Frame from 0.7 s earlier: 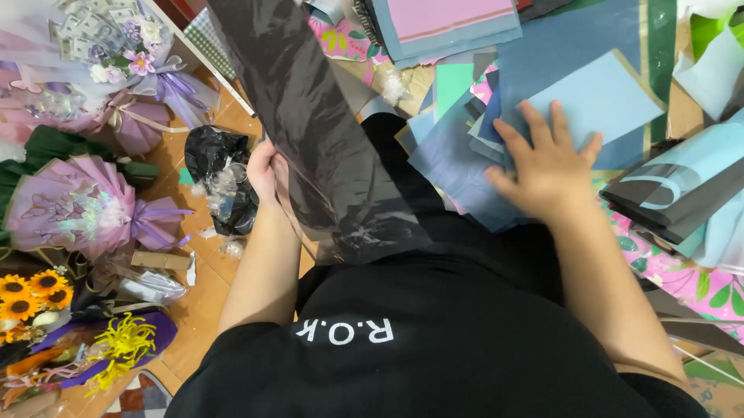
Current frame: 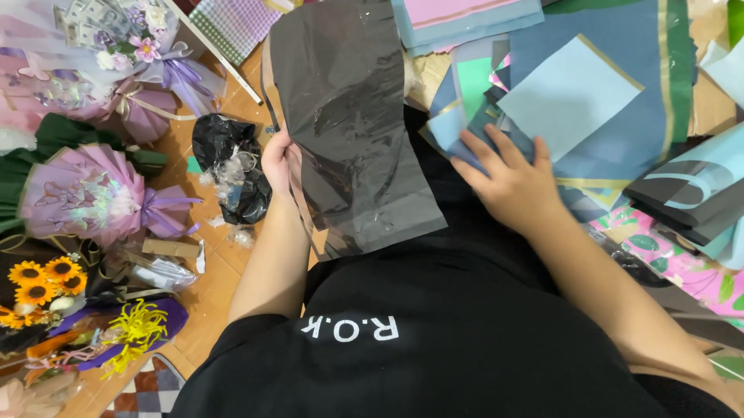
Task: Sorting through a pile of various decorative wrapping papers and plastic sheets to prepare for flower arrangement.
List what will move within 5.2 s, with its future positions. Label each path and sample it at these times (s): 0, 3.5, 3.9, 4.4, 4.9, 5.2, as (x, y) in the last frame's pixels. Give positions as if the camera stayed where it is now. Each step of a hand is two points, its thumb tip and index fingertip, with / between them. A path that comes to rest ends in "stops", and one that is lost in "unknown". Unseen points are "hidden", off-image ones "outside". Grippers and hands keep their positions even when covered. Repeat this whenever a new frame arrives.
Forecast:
black translucent wrapping sheet: (349, 128) (424, 132) (489, 130) (508, 36) (567, 31) (544, 41)
left hand: (286, 131)/(288, 114) (360, 121)/(365, 102) (406, 124)/(409, 124) (417, 90)/(398, 51) (398, 82)/(402, 81) (411, 82)/(408, 79)
right hand: (472, 169)/(458, 162) outside (653, 100)/(577, 136) (577, 73)/(575, 53) (624, 46)/(627, 21) (602, 58)/(608, 33)

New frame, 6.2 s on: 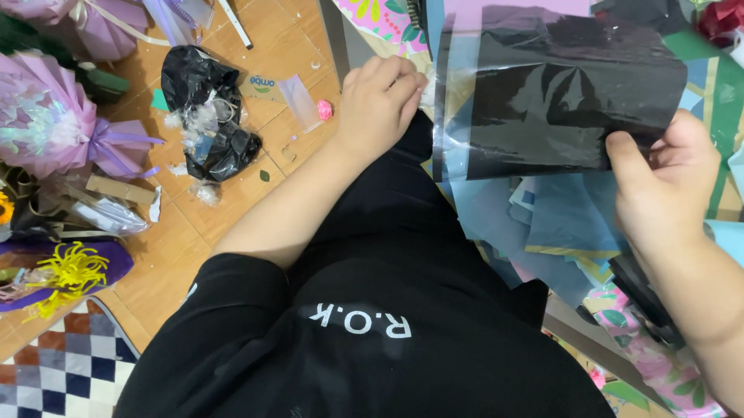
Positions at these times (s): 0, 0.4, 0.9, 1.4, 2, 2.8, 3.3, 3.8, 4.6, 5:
black translucent wrapping sheet: (558, 99) (561, 100) (543, 87) (483, 97) (532, 178) (560, 127) (547, 41) (533, 38) (534, 18) (538, 17)
left hand: (419, 85)/(419, 83) (419, 91)/(413, 76) (390, 109)/(437, 84) (381, 108)/(408, 81) (376, 253)/(390, 288) (364, 199)/(403, 204) (441, 127)/(423, 54) (431, 98)/(442, 74) (437, 32)/outside (443, 49)/(434, 6)
right hand: (618, 133)/(628, 112) (622, 135)/(632, 114) (601, 166)/(612, 152) (563, 193)/(579, 177) (726, 130)/(682, 97) (707, 105)/outside (653, 64)/(709, 12) (613, 76)/(670, 37) (562, 170)/(574, 117) (612, 175)/(600, 155)

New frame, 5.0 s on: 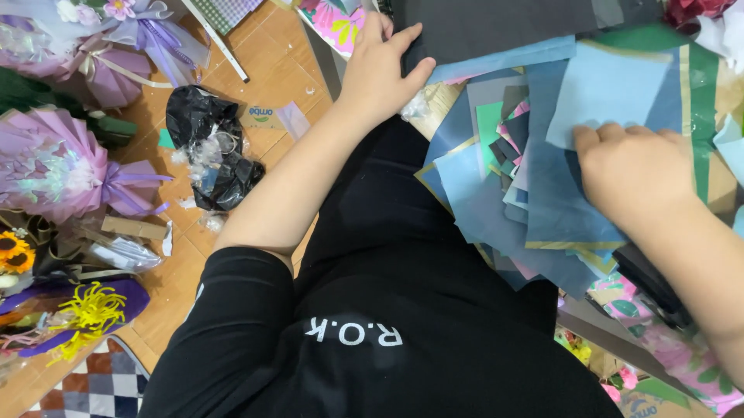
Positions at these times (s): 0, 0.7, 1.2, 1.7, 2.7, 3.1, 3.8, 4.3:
black translucent wrapping sheet: (517, 21) outside stops
small light blue sheet with gold edge: (610, 95) (550, 184) (522, 173) (516, 156) outside (456, 4) stops
slate blue sheet with gold border: (575, 163) (575, 163) (575, 163) (575, 163) (620, 130) (596, 143) (491, 120) (495, 84)
left hand: (430, 61)/(418, 22) (499, 201)/(509, 109) (472, 184)/(488, 149) (467, 176)/(465, 91) (459, 69)/(461, 27) (485, 162)/(491, 135) (404, 106)/(411, 60) (359, 101)/(382, 78)
right hand: (612, 162)/(597, 144) (598, 134)/(576, 131) (609, 119)/(614, 61) (607, 110)/(615, 68) (533, 241)/(535, 148) (551, 217)/(533, 157) (550, 190)/(598, 120) (619, 167)/(607, 181)

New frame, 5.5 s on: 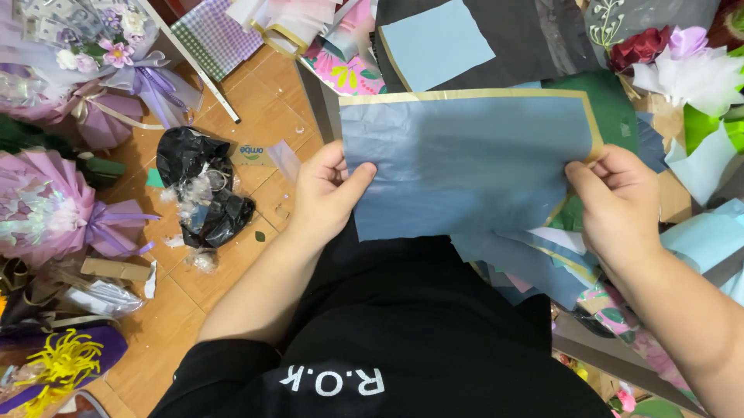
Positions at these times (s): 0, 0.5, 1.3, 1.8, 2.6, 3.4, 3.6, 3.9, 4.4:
slate blue sheet with gold border: (465, 163) (478, 190) (441, 230) (452, 200) (503, 205) (503, 210) (503, 211) (492, 228) (485, 255)
left hand: (372, 165)/(377, 153) (366, 194)/(378, 182) (359, 213)/(367, 205) (482, 256)/(470, 241) (501, 236)/(496, 236) (490, 233)/(485, 247) (492, 234)/(488, 244) (486, 224)/(483, 237) (449, 194)/(456, 208)
right hand: (574, 167)/(566, 157) (627, 199)/(636, 112) (523, 223)/(517, 227) (500, 228)/(499, 220) (503, 240)/(507, 242) (499, 240)/(501, 248) (497, 246)/(502, 245) (506, 245)/(508, 243) (543, 239)/(545, 235)

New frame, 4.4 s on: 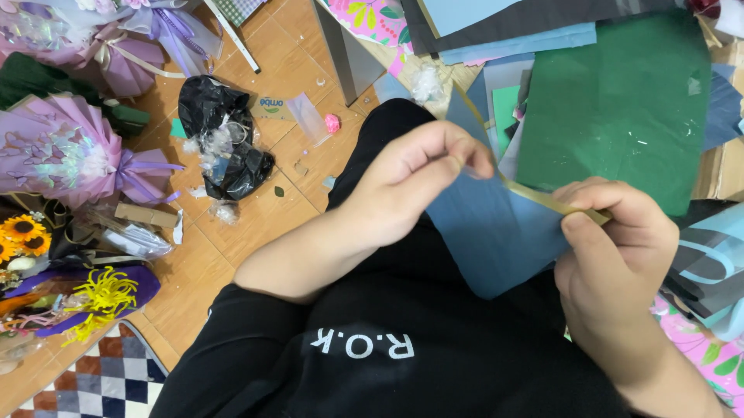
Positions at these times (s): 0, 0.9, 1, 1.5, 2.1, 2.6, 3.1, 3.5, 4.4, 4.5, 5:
slate blue sheet with gold border: (500, 226) (531, 167) (533, 164) (515, 174) (501, 190) (524, 182) (560, 139) (532, 111) (494, 90) stops
left hand: (462, 155)/(469, 171) (405, 78)/(407, 81) (407, 77)/(409, 79) (430, 109)/(423, 82) (423, 105)/(462, 119) (414, 113)/(419, 85) (403, 121)/(425, 100) (369, 100)/(385, 74) (338, 88)/(345, 57) stops
right hand: (569, 212)/(572, 208) (657, 211)/(664, 197) (657, 213)/(665, 199) (620, 210)/(625, 200) (611, 196)/(598, 200) (634, 179)/(684, 139) (679, 177)/(675, 182) (650, 186)/(679, 164) (605, 200)/(634, 158) (608, 196)/(639, 158) (612, 184)/(626, 165)

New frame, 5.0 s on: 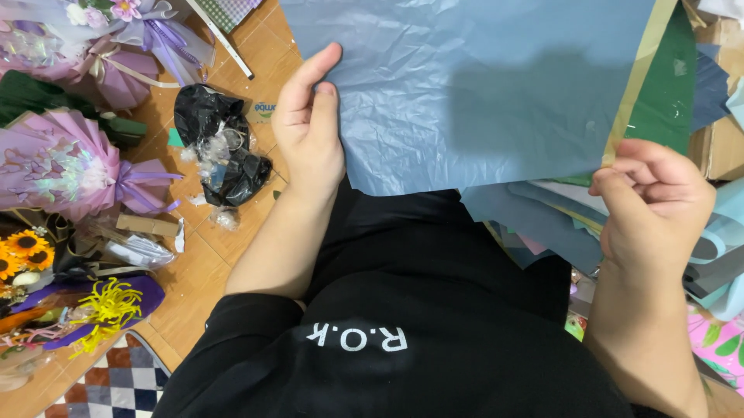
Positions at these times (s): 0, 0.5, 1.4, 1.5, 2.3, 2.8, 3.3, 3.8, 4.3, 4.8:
slate blue sheet with gold border: (477, 79) (492, 84) (523, 157) (523, 161) (517, 160) (517, 145) outside outside outside outside
dark green wrapping sheet: (665, 99) (665, 99) (665, 99) (665, 99) (665, 99) (665, 99) (665, 99) (665, 99) (665, 99) (600, 114)
left hand: (326, 85)/(331, 53) (340, 96)/(345, 69) (364, 147)/(378, 192) (369, 155)/(377, 191) (357, 139)/(366, 176) (388, 137)/(392, 132) outside outside outside (466, 138)/(467, 114)
right hand: (606, 168)/(619, 147) (625, 164)/(643, 148) (715, 151)/(723, 163) (712, 146)/(726, 156) (704, 152)/(720, 162) (666, 132)/(676, 148) (669, 61)/(681, 72) outside (520, 165)/(560, 109) (513, 189)/(541, 147)

